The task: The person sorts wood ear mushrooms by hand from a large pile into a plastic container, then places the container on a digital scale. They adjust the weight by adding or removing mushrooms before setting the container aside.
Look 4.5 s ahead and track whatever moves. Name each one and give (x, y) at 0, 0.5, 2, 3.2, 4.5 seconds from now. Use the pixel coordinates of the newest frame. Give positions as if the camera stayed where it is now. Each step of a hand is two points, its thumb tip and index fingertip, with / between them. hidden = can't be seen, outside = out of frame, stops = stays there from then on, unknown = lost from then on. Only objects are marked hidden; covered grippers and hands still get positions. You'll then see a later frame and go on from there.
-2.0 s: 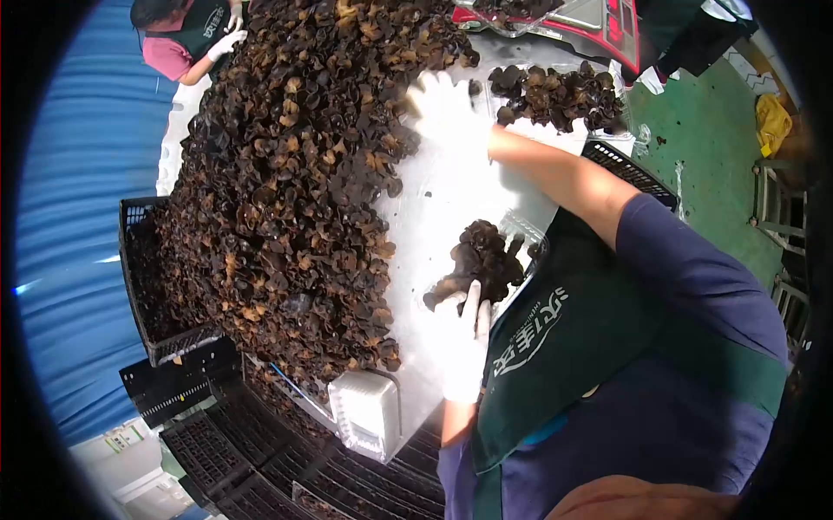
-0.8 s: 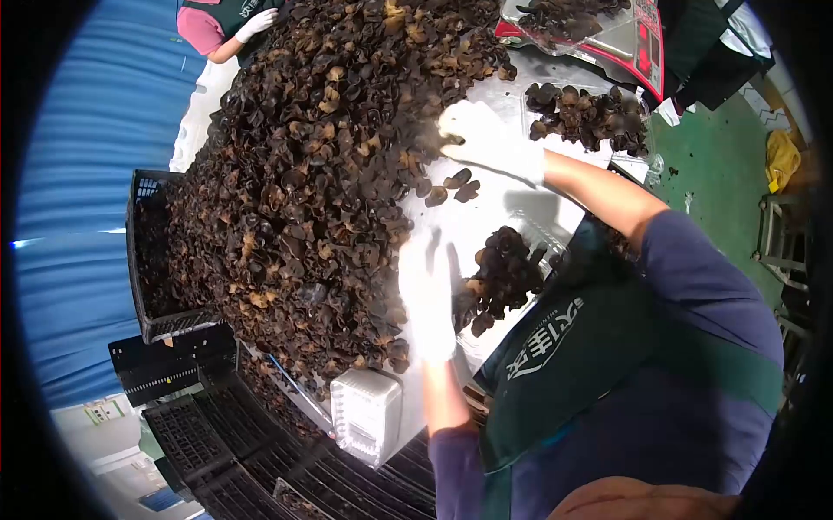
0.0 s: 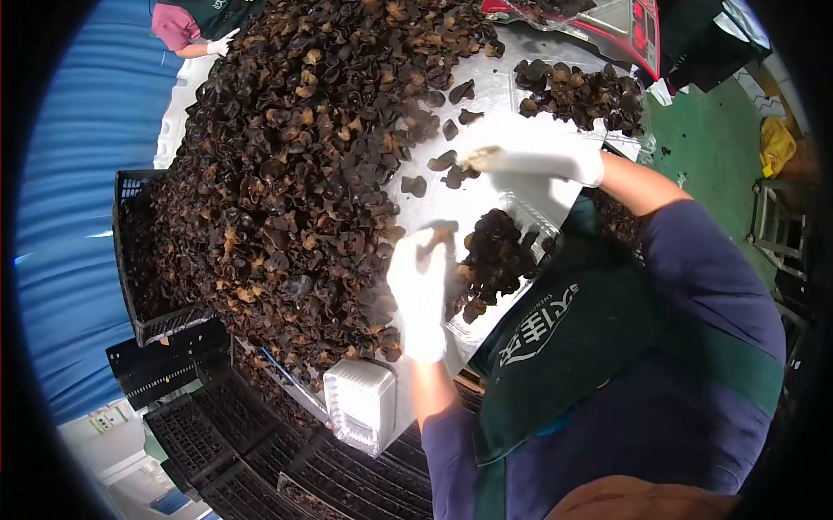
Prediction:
clear plastic container: (495, 264) (495, 264) (491, 268) (524, 207) (549, 140)
clear plastic container: (578, 97) (578, 97) (578, 97) (578, 95) (578, 81)
left hand: (436, 247)/(433, 235) (481, 272)/(472, 256) (465, 320)/(445, 310) (447, 245)/(443, 236) (372, 376)/(352, 369)
right hand: (480, 172)/(471, 168) (474, 183)/(451, 148) (534, 224)/(526, 203) (599, 118)/(601, 114) (495, 230)/(475, 206)

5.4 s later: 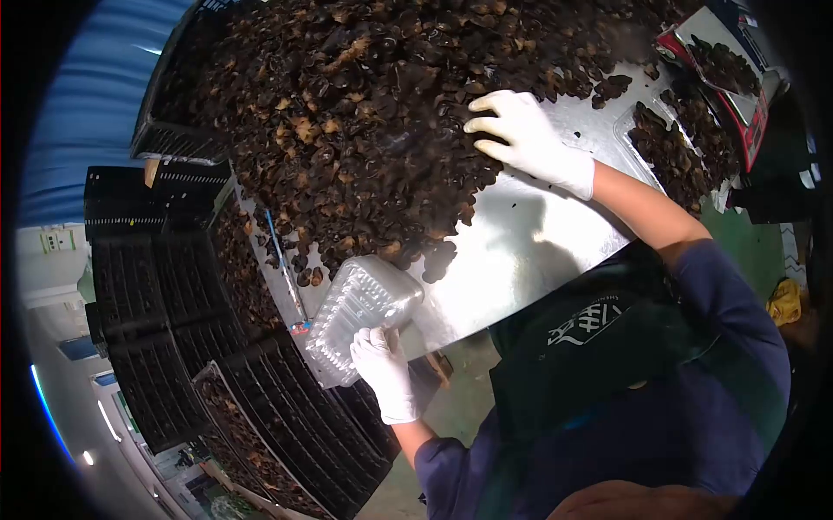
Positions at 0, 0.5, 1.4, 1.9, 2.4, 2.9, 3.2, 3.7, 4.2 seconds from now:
clear plastic container: (363, 312) (527, 251) (553, 240) stops
left hand: (392, 330)/(385, 329) (551, 304)/(557, 281) (451, 110)/(447, 98) (527, 215)/(524, 206) (474, 171)/(472, 167) (459, 130)/(451, 120) (483, 186)/(477, 181) (533, 170)/(521, 146) (531, 234)/(532, 217)
right hand: (483, 145)/(473, 127) (427, 116)/(425, 119) (590, 198)/(578, 175) (701, 278)/(700, 243) (514, 168)/(484, 132) (576, 147)/(569, 130) (563, 153)/(558, 113) (567, 161)/(564, 107) (559, 154)/(547, 132)

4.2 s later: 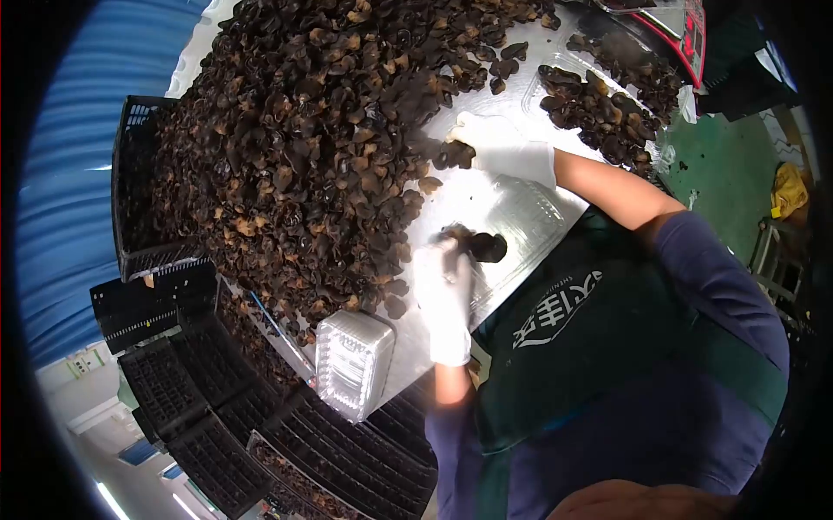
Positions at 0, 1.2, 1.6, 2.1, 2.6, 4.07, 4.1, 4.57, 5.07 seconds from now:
left hand: (458, 258)/(452, 243) (469, 274)/(456, 261) (416, 205)/(399, 194) (434, 211)/(413, 205) (439, 186)/(418, 162) (453, 131)/(440, 125) (451, 131)/(439, 125) (417, 208)/(415, 210) (472, 282)/(467, 279)
right hand: (471, 159)/(452, 142) (406, 159)/(377, 134) (482, 144)/(454, 119) (487, 137)/(474, 119) (485, 151)/(478, 140) (501, 181)/(490, 142) (502, 167)/(494, 126) (495, 148)/(489, 130) (495, 237)/(491, 233)

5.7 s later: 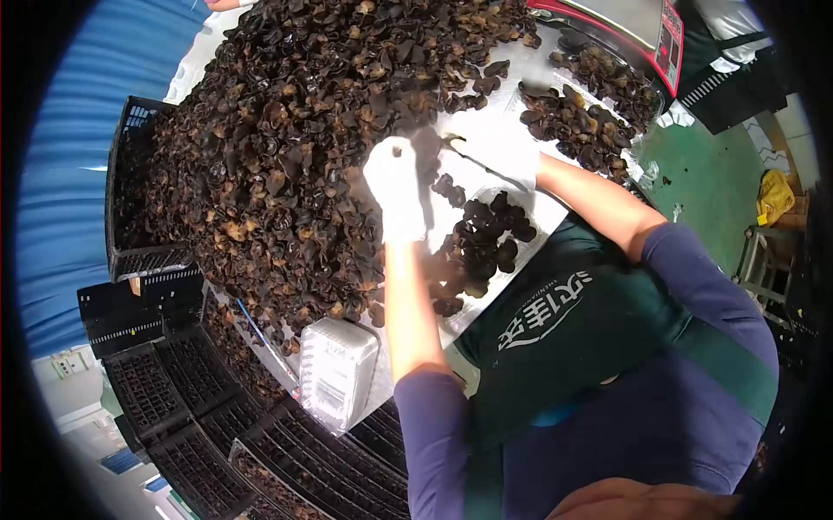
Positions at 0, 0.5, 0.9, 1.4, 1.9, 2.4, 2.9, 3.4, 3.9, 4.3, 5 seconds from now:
clear plastic container: (475, 250) (475, 250) (475, 250) (475, 250) (475, 250) (475, 250) (475, 250) (475, 250) (468, 253) (504, 163) (621, 9)
left hand: (406, 147)/(405, 145) (436, 268)/(435, 257) (403, 294)/(397, 283) (404, 309)/(397, 300) (424, 271)/(417, 261) (519, 201)/(502, 183) (409, 193)/(401, 190) (410, 297)/(402, 285) (414, 298)/(408, 299) (422, 208)/(424, 215) (550, 28)/(542, 12)
right hand: (456, 147)/(447, 135) (464, 225)/(460, 220) (440, 179)/(444, 175) (576, 230)/(566, 207) (532, 200)/(520, 185) (600, 136)/(593, 123) (437, 152)/(424, 140) (449, 283)/(430, 271) (538, 220)/(518, 204) (595, 140)/(582, 119) (682, 42)/(681, 34)

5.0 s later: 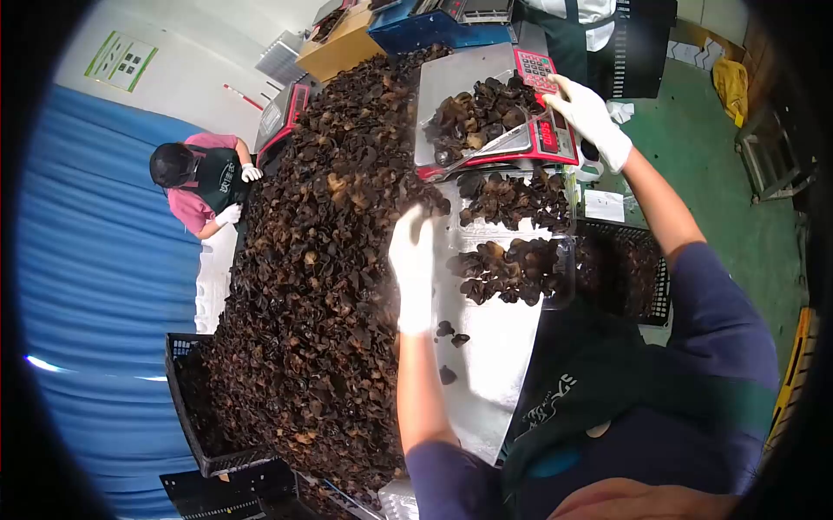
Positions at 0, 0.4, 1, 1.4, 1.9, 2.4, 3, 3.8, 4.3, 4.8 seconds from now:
clear plastic container: hidden hidden hidden hidden hidden (414, 506) outside (472, 426) (459, 435) (459, 435)
left hand: (427, 225)/(417, 209) (380, 477)/(362, 479) (429, 519)/outside outside (431, 518)/(415, 516) outside outside (503, 436)/(489, 428) (389, 455)/(380, 453) (370, 461)/(368, 462)
right hand: (546, 107)/(543, 95) (493, 385)/(481, 382) (486, 92)/(496, 83) (485, 101)/(495, 95) (527, 356)/(525, 351) (494, 385)/(480, 382) (440, 389)/(430, 384) (402, 374)/(394, 373) (416, 412)/(417, 410) (442, 392)/(433, 387)

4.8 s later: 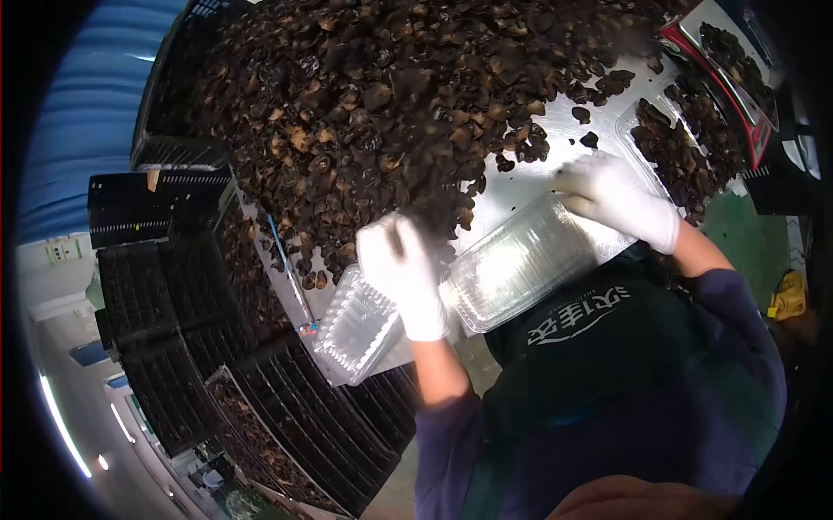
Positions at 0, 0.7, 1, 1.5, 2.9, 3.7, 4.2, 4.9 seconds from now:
left hand: (400, 222)/(398, 221) (414, 205)/(394, 190) (426, 225)/(418, 225) (462, 269)/(450, 256) (477, 272)/(448, 256) (377, 138)/(360, 125) (474, 247)/(473, 234) (461, 149)/(459, 137)
right hand: (569, 200)/(560, 186) (480, 148)/(462, 141) (535, 257)/(526, 246) (410, 178)/(417, 178) (465, 149)/(453, 144) (555, 159)/(538, 140) (568, 243)/(546, 224) (541, 155)/(527, 142)

